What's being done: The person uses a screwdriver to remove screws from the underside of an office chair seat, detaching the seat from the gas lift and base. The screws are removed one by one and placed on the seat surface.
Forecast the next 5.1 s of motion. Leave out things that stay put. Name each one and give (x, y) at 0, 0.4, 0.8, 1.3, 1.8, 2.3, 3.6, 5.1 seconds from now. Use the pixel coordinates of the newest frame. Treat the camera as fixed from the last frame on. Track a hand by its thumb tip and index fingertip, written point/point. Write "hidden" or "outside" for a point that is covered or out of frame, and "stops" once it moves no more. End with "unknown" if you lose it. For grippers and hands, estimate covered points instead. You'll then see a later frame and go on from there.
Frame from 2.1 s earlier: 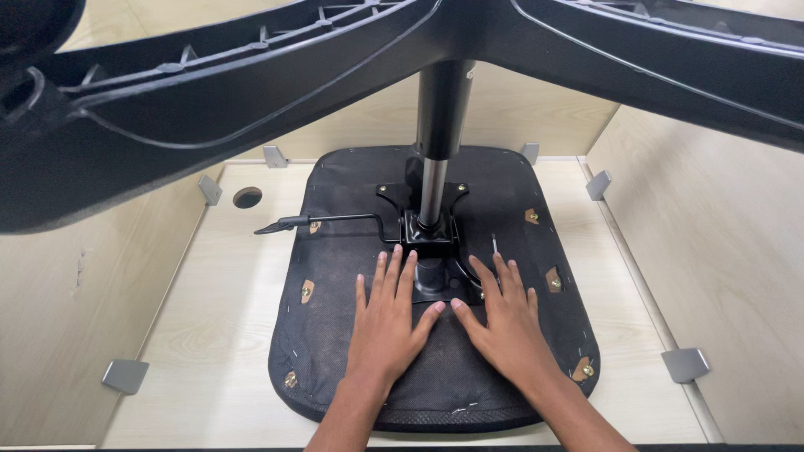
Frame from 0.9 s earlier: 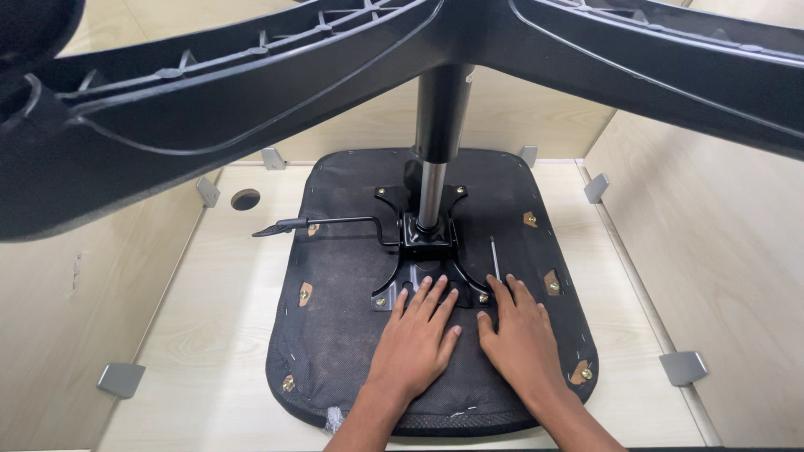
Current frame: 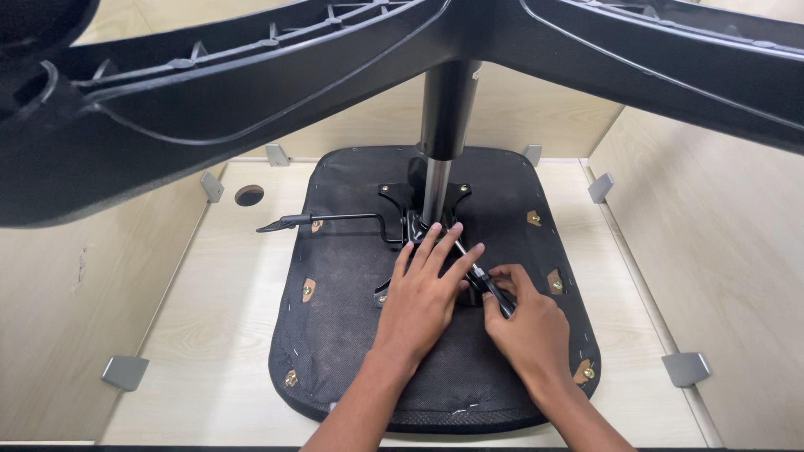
black-handled screwdriver: (487, 282) (477, 295) (457, 290) (530, 263) (555, 248) (545, 241) (532, 244) (526, 242)
left hand: (463, 284)/(478, 244) (456, 295)/(462, 283) (432, 287)/(421, 287) (488, 307)/(481, 284) (491, 298)/(484, 291) stops
right hand: (489, 298)/(497, 278) (480, 307)/(484, 290) (497, 278)/(491, 278) (550, 239)/(544, 242) (559, 228)/(589, 214) (533, 220)/(568, 203) (534, 220)/(567, 180) (517, 216)/(541, 186)

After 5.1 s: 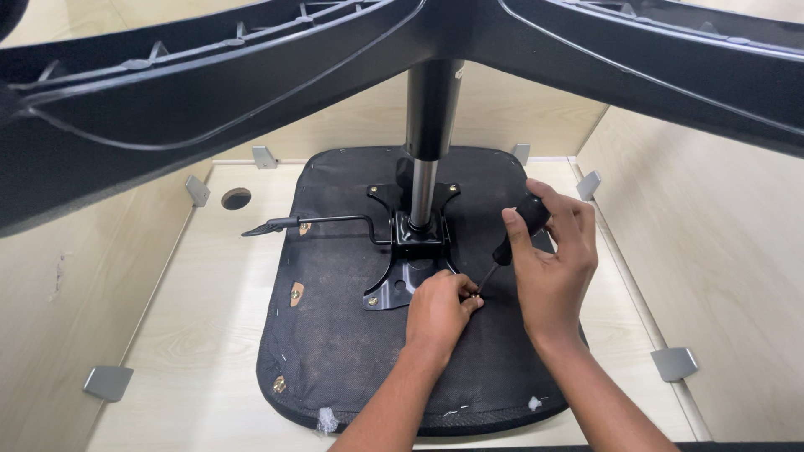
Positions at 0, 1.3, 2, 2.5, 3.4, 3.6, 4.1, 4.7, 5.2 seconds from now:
left hand: (480, 303)/(473, 292) (457, 319)/(434, 271) stops
right hand: (507, 215)/(530, 185) (511, 213)/(537, 169) (510, 203)/(525, 168) (506, 218)/(533, 173) (493, 217)/(515, 178) (510, 216)/(547, 169) (514, 215)/(533, 178) (503, 218)/(530, 169) (494, 218)/(525, 182)

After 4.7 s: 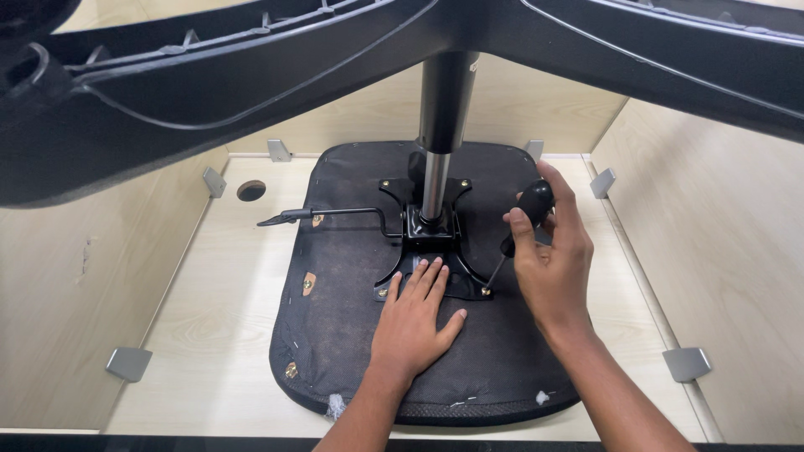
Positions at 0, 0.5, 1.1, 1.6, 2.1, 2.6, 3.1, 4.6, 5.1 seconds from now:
right hand: (512, 212)/(540, 164) (503, 212)/(534, 176) (500, 212)/(523, 170) (495, 212)/(522, 172) (498, 216)/(525, 176) (526, 207)/(540, 167) (530, 205)/(543, 169) (518, 209)/(541, 172) (510, 213)/(538, 178)

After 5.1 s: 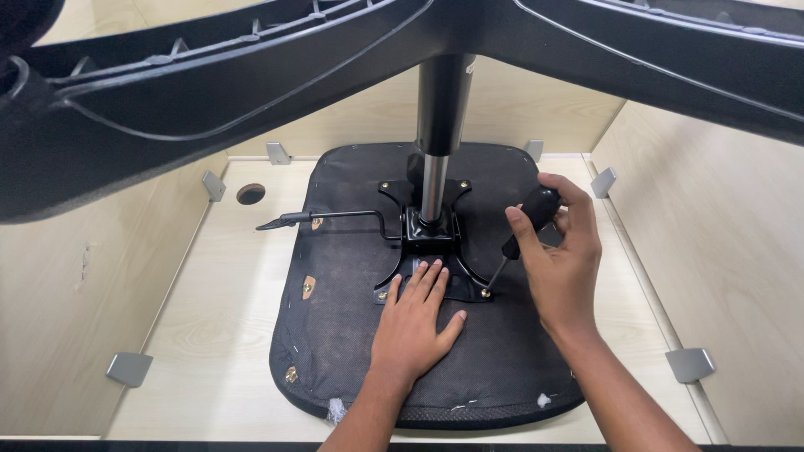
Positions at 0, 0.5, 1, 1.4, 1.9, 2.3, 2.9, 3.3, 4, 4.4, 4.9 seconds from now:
right hand: (510, 215)/(538, 180) (516, 212)/(541, 179) (520, 215)/(546, 178) (530, 213)/(543, 176) (533, 210)/(541, 173) (538, 213)/(566, 166) (536, 209)/(554, 168) (536, 209)/(551, 169) (532, 205)/(540, 166) (511, 208)/(534, 162) (519, 203)/(542, 154)

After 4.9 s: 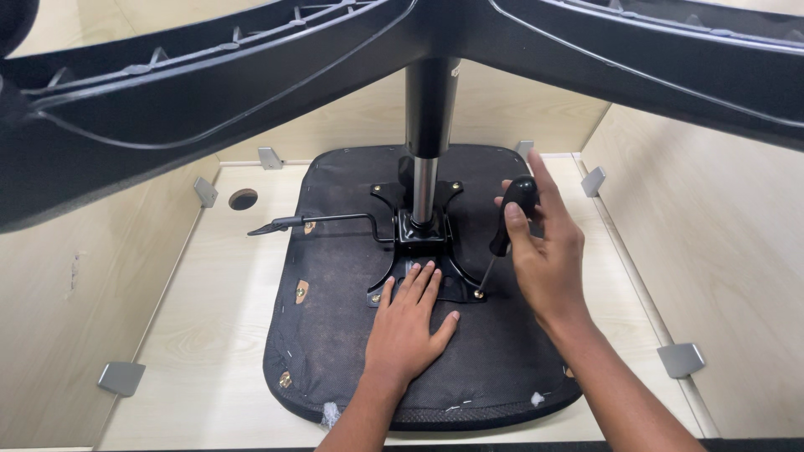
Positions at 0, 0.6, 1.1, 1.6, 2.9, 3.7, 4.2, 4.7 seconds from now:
left hand: (454, 315)/(434, 267) (454, 315)/(434, 269) (454, 314)/(435, 269) (454, 314)/(435, 269) (454, 316)/(435, 268) (453, 315)/(434, 270) (455, 314)/(436, 269) (478, 312)/(469, 290)
right hand: (507, 204)/(529, 155) (511, 205)/(532, 160) (518, 202)/(528, 167) (516, 204)/(533, 161) (507, 204)/(523, 161) (501, 208)/(514, 171) (502, 208)/(526, 155) (502, 209)/(520, 169)

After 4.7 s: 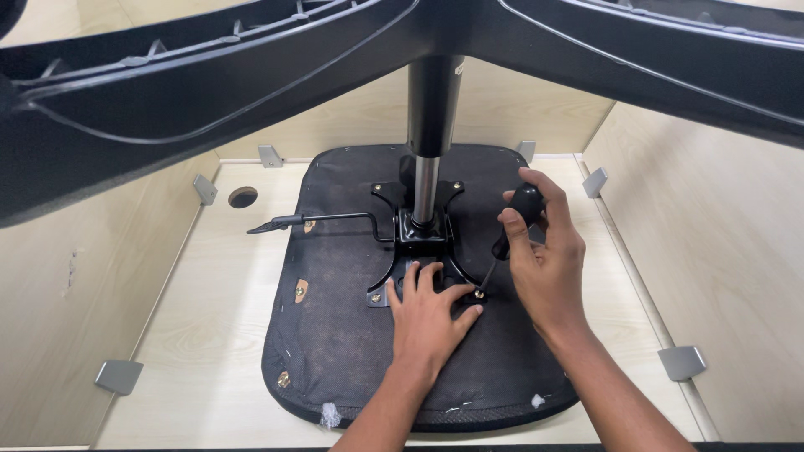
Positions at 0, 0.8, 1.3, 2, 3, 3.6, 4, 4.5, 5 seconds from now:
right hand: (503, 210)/(522, 170) (504, 211)/(522, 172) (508, 207)/(528, 161) (490, 212)/(506, 177) (498, 211)/(508, 170) (493, 209)/(511, 171) (489, 209)/(510, 171) (489, 209)/(509, 170) (505, 209)/(520, 167)

